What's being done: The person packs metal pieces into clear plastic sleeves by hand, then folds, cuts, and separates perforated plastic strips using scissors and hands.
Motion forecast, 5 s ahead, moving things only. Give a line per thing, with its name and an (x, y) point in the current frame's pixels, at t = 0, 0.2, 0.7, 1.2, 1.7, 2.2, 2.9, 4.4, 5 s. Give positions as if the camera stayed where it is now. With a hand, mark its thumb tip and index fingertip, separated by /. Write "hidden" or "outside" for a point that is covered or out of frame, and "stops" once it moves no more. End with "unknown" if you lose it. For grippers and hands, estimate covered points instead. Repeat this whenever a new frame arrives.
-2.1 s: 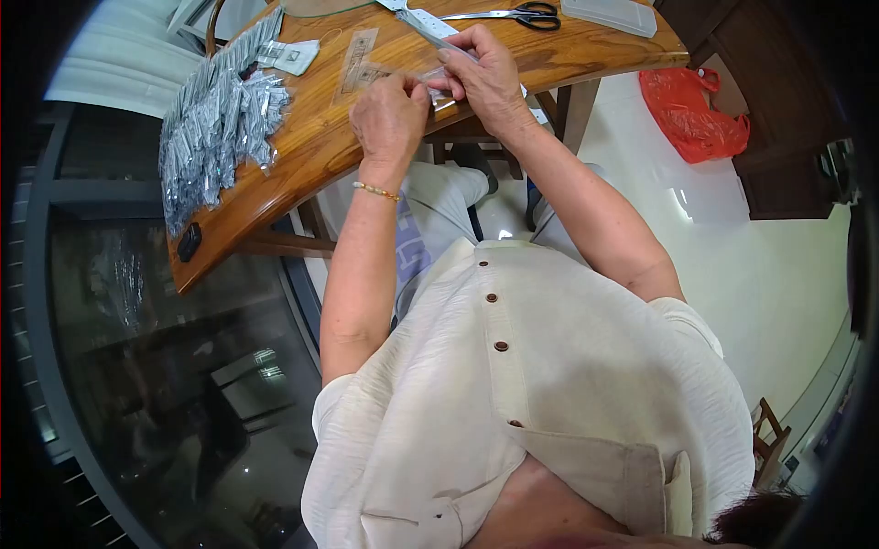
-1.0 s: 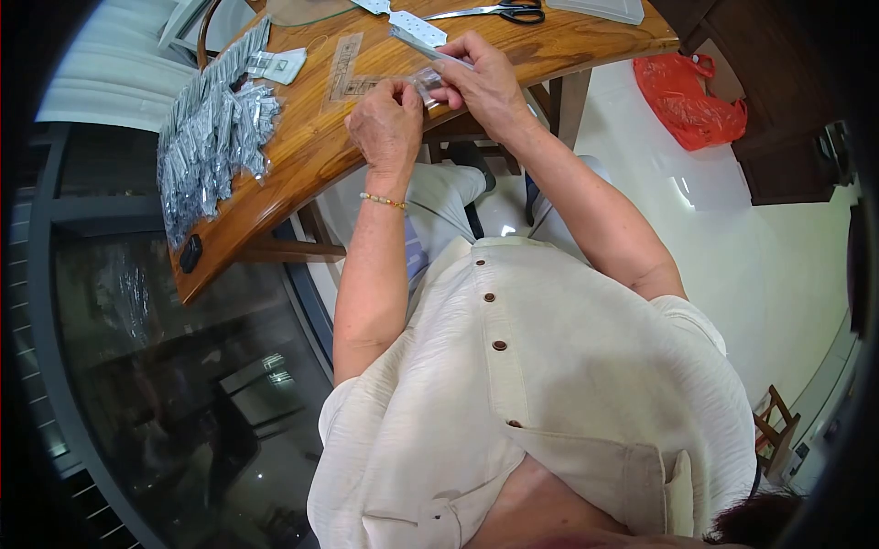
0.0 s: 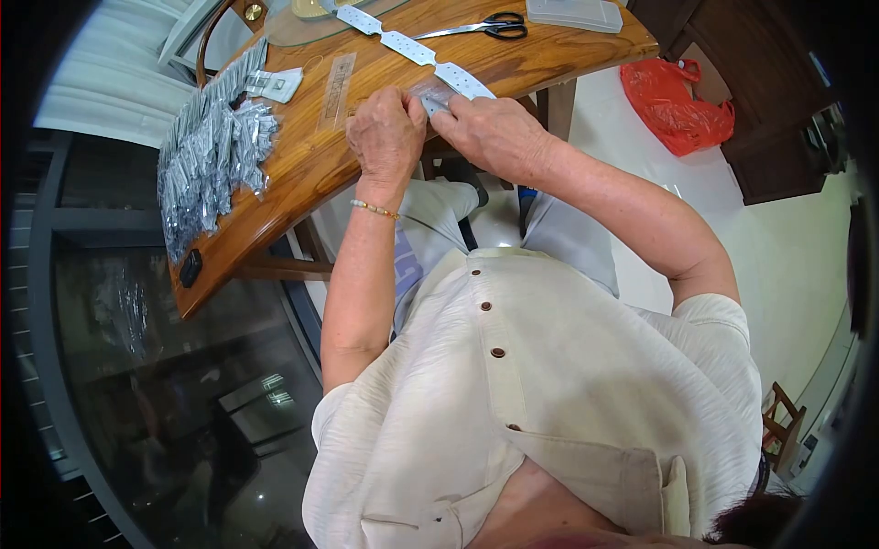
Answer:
clear plastic sleeve: (416, 93) (419, 91) (413, 87) (415, 99) (414, 104) (394, 118) (391, 115) (399, 139) (387, 143)
folded bundle of perforated strip: (435, 104) (436, 97) (444, 103) (434, 111) (431, 115) (403, 120) (399, 117) (406, 141) (391, 145)
left hand: (412, 101)/(405, 107) (419, 99)/(412, 104) (429, 100)/(420, 102) (419, 107)/(412, 106) (417, 113)/(413, 110) (362, 104)/(400, 93) (386, 106)/(415, 94) (404, 120)/(439, 111) (384, 119)/(425, 105)
right hand: (461, 134)/(456, 122) (466, 125)/(461, 116) (466, 132)/(461, 122) (463, 129)/(460, 123) (453, 137)/(449, 126) (437, 140)/(440, 130) (441, 143)/(417, 122) (449, 166)/(433, 148) (446, 178)/(424, 159)

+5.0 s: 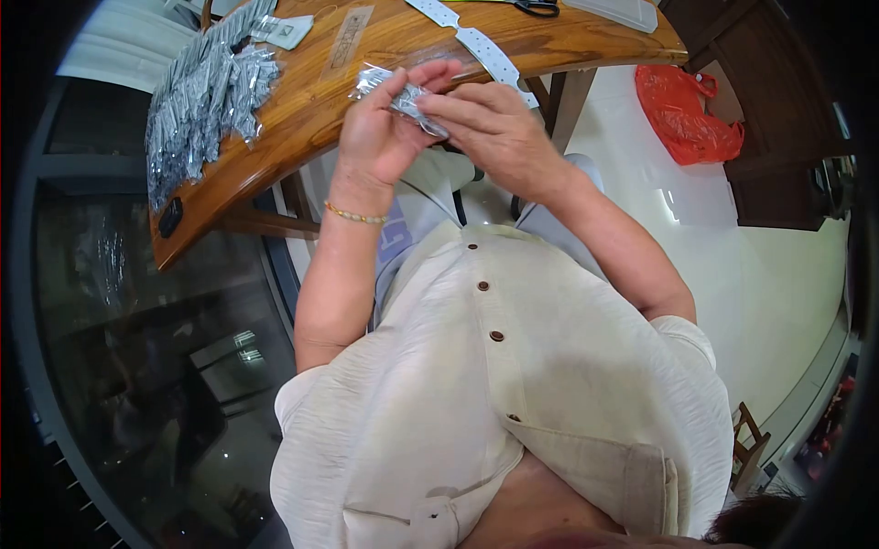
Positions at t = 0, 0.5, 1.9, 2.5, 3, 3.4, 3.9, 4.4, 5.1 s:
clear plastic sleeve: (398, 97) (388, 89) (391, 103) (396, 113) (250, 94) hidden hidden hidden hidden
folded bundle of perforated strip: (402, 100) (392, 89) (391, 103) (391, 111) (248, 93) hidden hidden hidden hidden
long pale blue perforated strip: (456, 30) (456, 30) (456, 30) (456, 30) (456, 30) (456, 30) (437, 32) (358, 56) (358, 141)
left hand: (398, 73)/(444, 64) (358, 60)/(400, 46) (361, 74)/(399, 61) (345, 83)/(380, 71) (255, 99)/(262, 96) (162, 90)/(156, 90) (449, 76)/(487, 84) (373, 73)/(415, 73) (344, 240)/(369, 240)
right hand: (457, 143)/(437, 119) (465, 96)/(459, 110) (453, 103)/(452, 106) (436, 139)/(442, 154) (394, 140)/(387, 146) (524, 160)/(526, 146) (496, 107)/(493, 115) (458, 112)/(449, 129) (367, 163)/(368, 173)

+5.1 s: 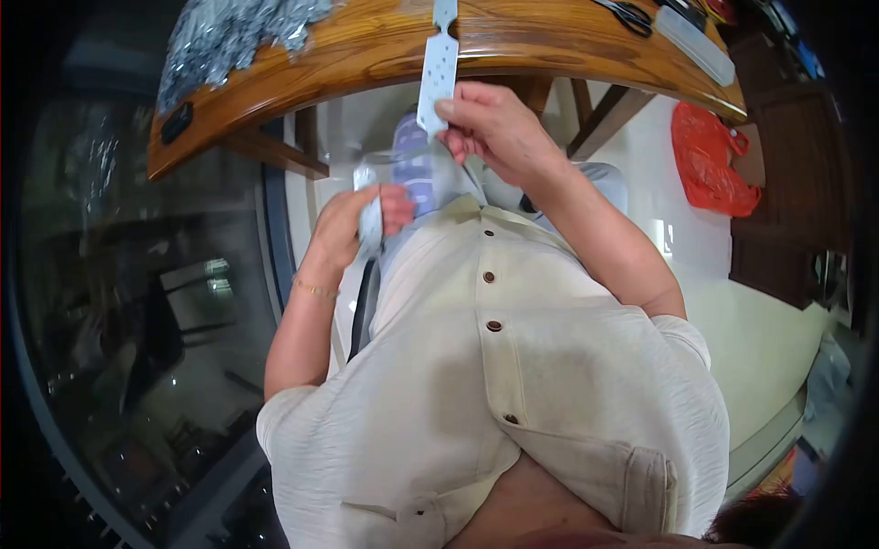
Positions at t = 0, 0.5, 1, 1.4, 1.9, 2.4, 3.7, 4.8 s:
long pale blue perforated strip: (438, 82) (511, 86) (496, 54) (379, 92) (490, 81) (495, 82) (500, 79) (417, 77)
left hand: (375, 185)/(400, 191) (490, 111)/(529, 127) (493, 141)/(511, 157) (379, 274)/(388, 276) (472, 113)/(505, 125) (477, 109)/(516, 136) (481, 117)/(508, 127) (408, 252)/(406, 254)
right hand: (438, 109)/(434, 119) (501, 167)/(500, 179) (495, 180)/(491, 190) (394, 101)/(394, 113) (485, 168)/(487, 184) (483, 175)/(488, 191) (491, 168)/(493, 182) (432, 88)/(423, 105)

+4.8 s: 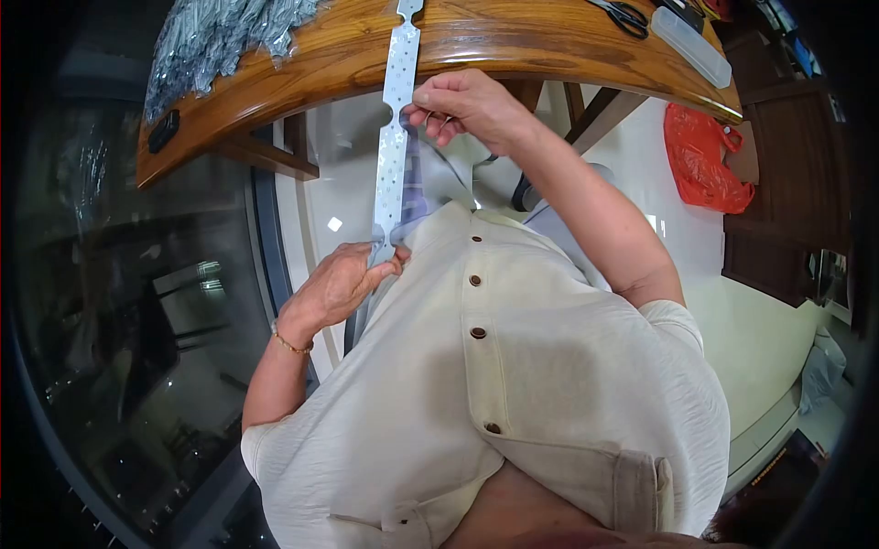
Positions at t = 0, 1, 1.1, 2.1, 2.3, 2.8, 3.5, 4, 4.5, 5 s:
long pale blue perforated strip: (398, 96) (464, 91) (477, 92) (477, 85) (477, 76) (502, 71) (507, 68) (513, 69) (491, 78) (504, 72)
left hand: (396, 264)/(395, 265) (430, 128)/(457, 133) (459, 120)/(487, 132) (476, 131)/(493, 166) (480, 136)/(488, 167) (506, 138)/(509, 168) (519, 144)/(514, 172) (523, 138)/(520, 176) (511, 101)/(523, 131) (530, 101)/(536, 133)
right hand: (418, 97)/(410, 113) (468, 176)/(475, 192) (479, 180)/(485, 196) (478, 194)/(485, 203) (486, 186)/(489, 197) (493, 127)/(463, 133) (499, 109)/(466, 129) (514, 96)/(499, 128) (512, 127)/(498, 128) (502, 177)/(495, 147)

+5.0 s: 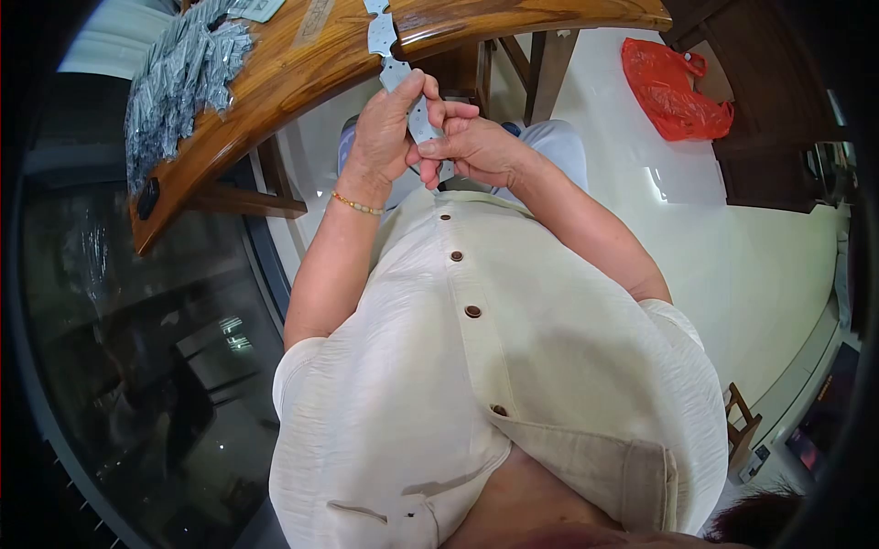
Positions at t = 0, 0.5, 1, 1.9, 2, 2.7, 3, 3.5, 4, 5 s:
long pale blue perforated strip: (387, 55) (392, 55) (373, 51) (352, 26) (338, 12) outside (346, 29) (338, 61) (344, 59) (364, 57)
black-handled scissors: hidden hidden hidden outside outside outside outside (493, 37) (430, 120) (425, 120)
left hand: (414, 69)/(433, 96) (425, 70)/(445, 69) (393, 105)/(412, 90) (360, 91)/(370, 76) (347, 72)/(353, 51) (358, 75)/(373, 52) (361, 98)/(378, 81) (361, 116)/(378, 107) (370, 120)/(384, 116) (383, 128)/(399, 119)
right hand: (422, 148)/(413, 125) (427, 149)/(421, 161) (426, 140)/(414, 140) (347, 12)/(335, 20) (337, 5)/(323, 11) outside outside (529, 67)/(535, 55) (466, 149)/(468, 128) (459, 142)/(470, 137)

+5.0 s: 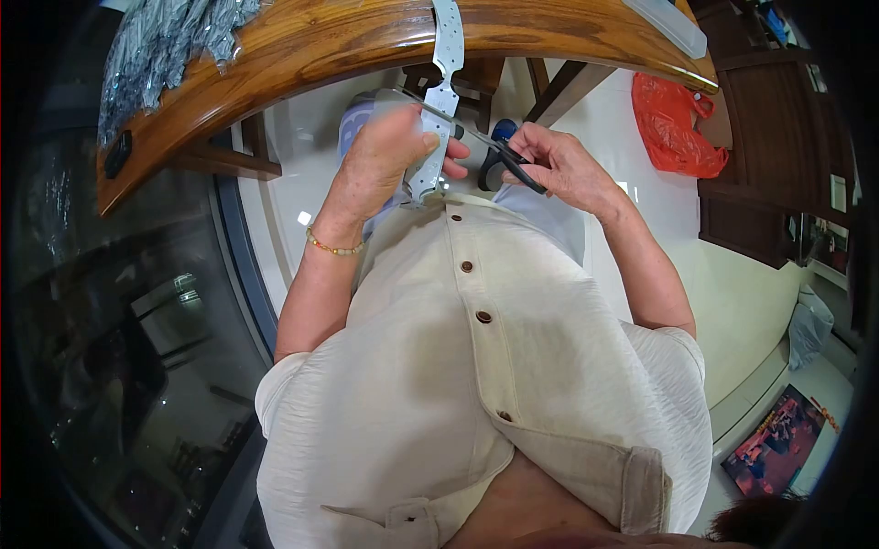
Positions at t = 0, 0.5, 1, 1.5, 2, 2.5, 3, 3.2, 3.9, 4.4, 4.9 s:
long pale blue perforated strip: (449, 52) (473, 12) stops
black-handled scissors: (489, 141) (582, 6) outside (595, 1) stops
folded bundle of perforated strip: hidden (425, 158) (389, 58) (452, 48) (445, 68) (421, 66) (426, 73) (427, 73) (431, 73) (428, 50) (448, 64)
left hand: (435, 136)/(450, 125) (434, 151)/(448, 116) (393, 51)/(393, 6) (458, 45)/outside (444, 71)/(461, 63) (406, 49)/(440, 51) (406, 48)/(445, 48) (407, 48)/(441, 51) (404, 44)/(453, 44) (418, 41)/(438, 37) (450, 55)/(464, 51)
right hand: (509, 168)/(516, 162) (591, 30)/(603, 34) (585, 1)/(607, 14) (452, 105)/(429, 118) (453, 121)/(437, 135) (495, 99)/(470, 101) (479, 140)/(465, 128) (479, 143)/(470, 132) (466, 95)/(469, 80) (485, 87)/(477, 71) (469, 100)/(458, 103)

